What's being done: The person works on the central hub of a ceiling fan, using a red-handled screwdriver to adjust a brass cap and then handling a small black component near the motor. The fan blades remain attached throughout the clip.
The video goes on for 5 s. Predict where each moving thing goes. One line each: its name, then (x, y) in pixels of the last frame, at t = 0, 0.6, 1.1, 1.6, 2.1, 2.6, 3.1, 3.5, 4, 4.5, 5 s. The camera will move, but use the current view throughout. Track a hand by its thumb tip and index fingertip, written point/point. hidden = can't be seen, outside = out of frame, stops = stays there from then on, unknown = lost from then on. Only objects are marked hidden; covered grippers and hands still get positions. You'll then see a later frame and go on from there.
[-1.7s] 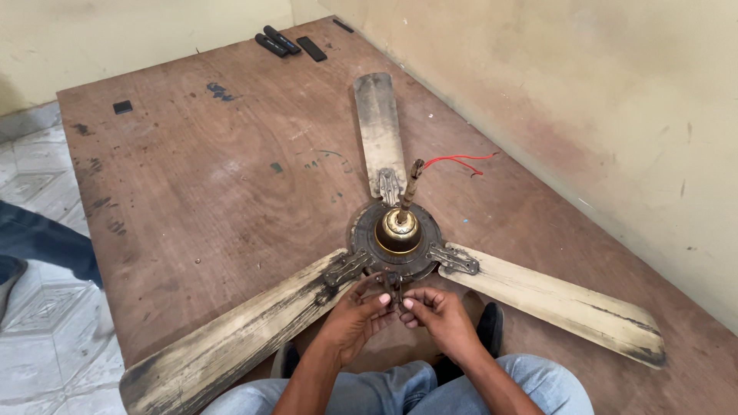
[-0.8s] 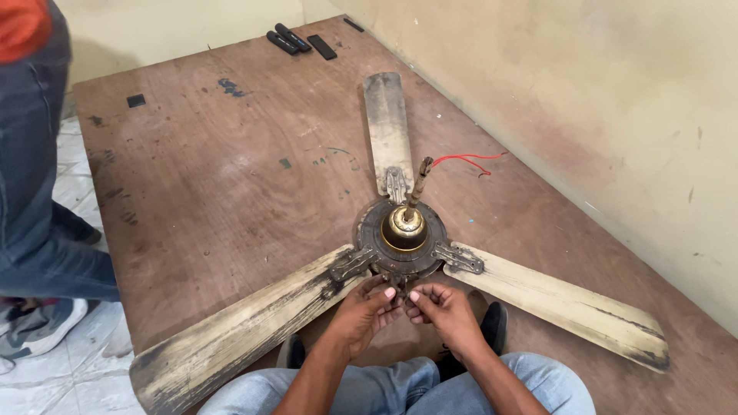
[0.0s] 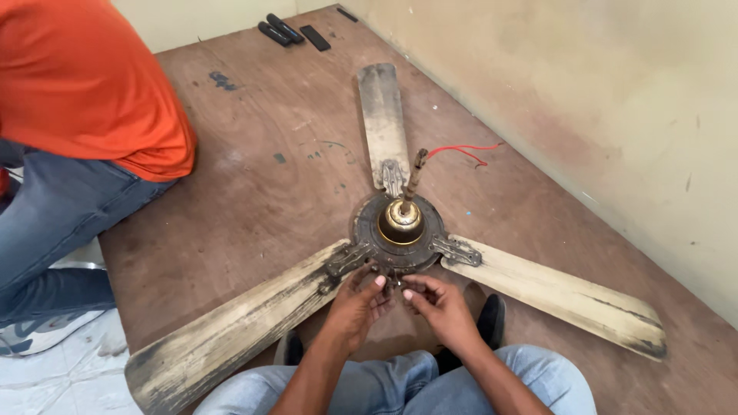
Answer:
left hand: (381, 279)/(375, 263) (386, 281)/(380, 261) (386, 281)/(382, 262) (386, 284)/(384, 258) (391, 281)/(387, 268) (405, 292)/(404, 266) (395, 285)/(393, 268) stops
right hand: (406, 297)/(403, 281) (406, 296)/(404, 284) (404, 297)/(406, 283) (404, 294)/(402, 285) (414, 285)/(408, 279) (419, 279)/(412, 279) (410, 285)/(407, 280) stops

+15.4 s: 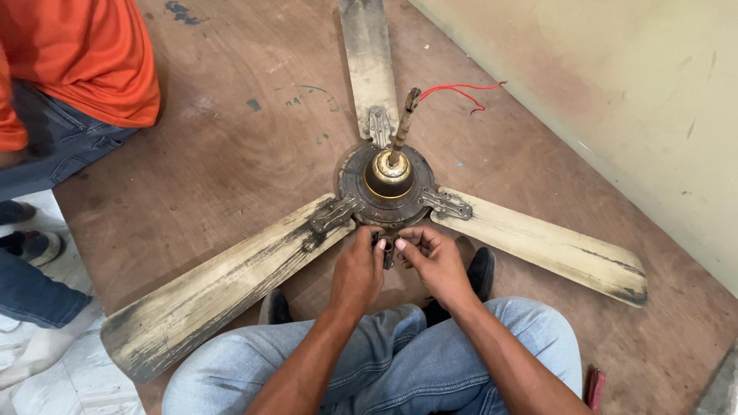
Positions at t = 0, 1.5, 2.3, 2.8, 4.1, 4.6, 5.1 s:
right hand: (400, 245)/(398, 237) (399, 248)/(399, 235) (400, 245)/(397, 236) (408, 235)/(400, 241) (405, 242)/(402, 239) (426, 225)/(401, 244) (420, 228)/(403, 238)

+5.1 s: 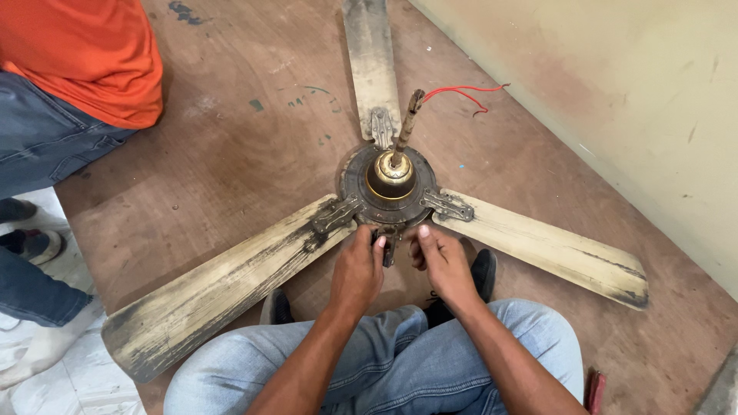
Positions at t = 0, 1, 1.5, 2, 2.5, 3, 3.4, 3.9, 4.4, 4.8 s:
small black metal shackle with bolt: (387, 246) (379, 218) (373, 209) (368, 207) (368, 214) (361, 210) stops
left hand: (382, 240)/(376, 233) (358, 197)/(371, 197) (357, 181)/(373, 190) (353, 185)/(363, 190) (348, 193)/(368, 199) (340, 187)/(359, 194) (342, 188)/(361, 194) (343, 187)/(359, 193) (343, 186)/(368, 188) (340, 186)/(358, 187)
right hand: (422, 230)/(405, 240) (395, 201)/(389, 203) (389, 204)/(381, 198) (385, 205)/(380, 193) (383, 206)/(378, 200) (379, 208)/(375, 197) (378, 207)/(376, 195) (382, 205)/(377, 198) (383, 199)/(375, 195) (382, 203)/(380, 190)

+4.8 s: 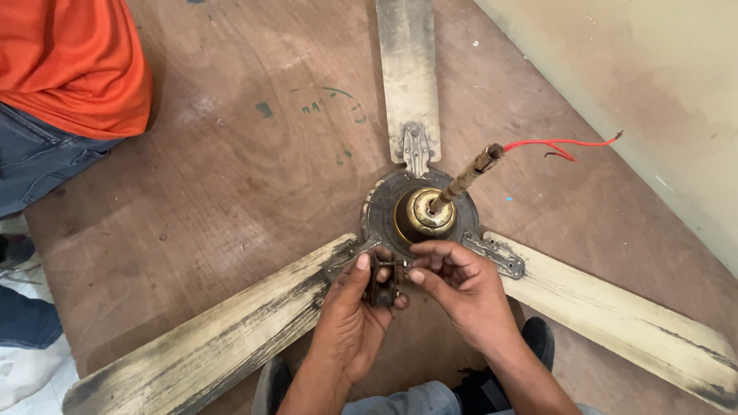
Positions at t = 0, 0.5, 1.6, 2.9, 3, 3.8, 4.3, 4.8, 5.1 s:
right hand: (415, 275)/(411, 255) (421, 266)/(410, 255) (406, 280)/(402, 264) stops

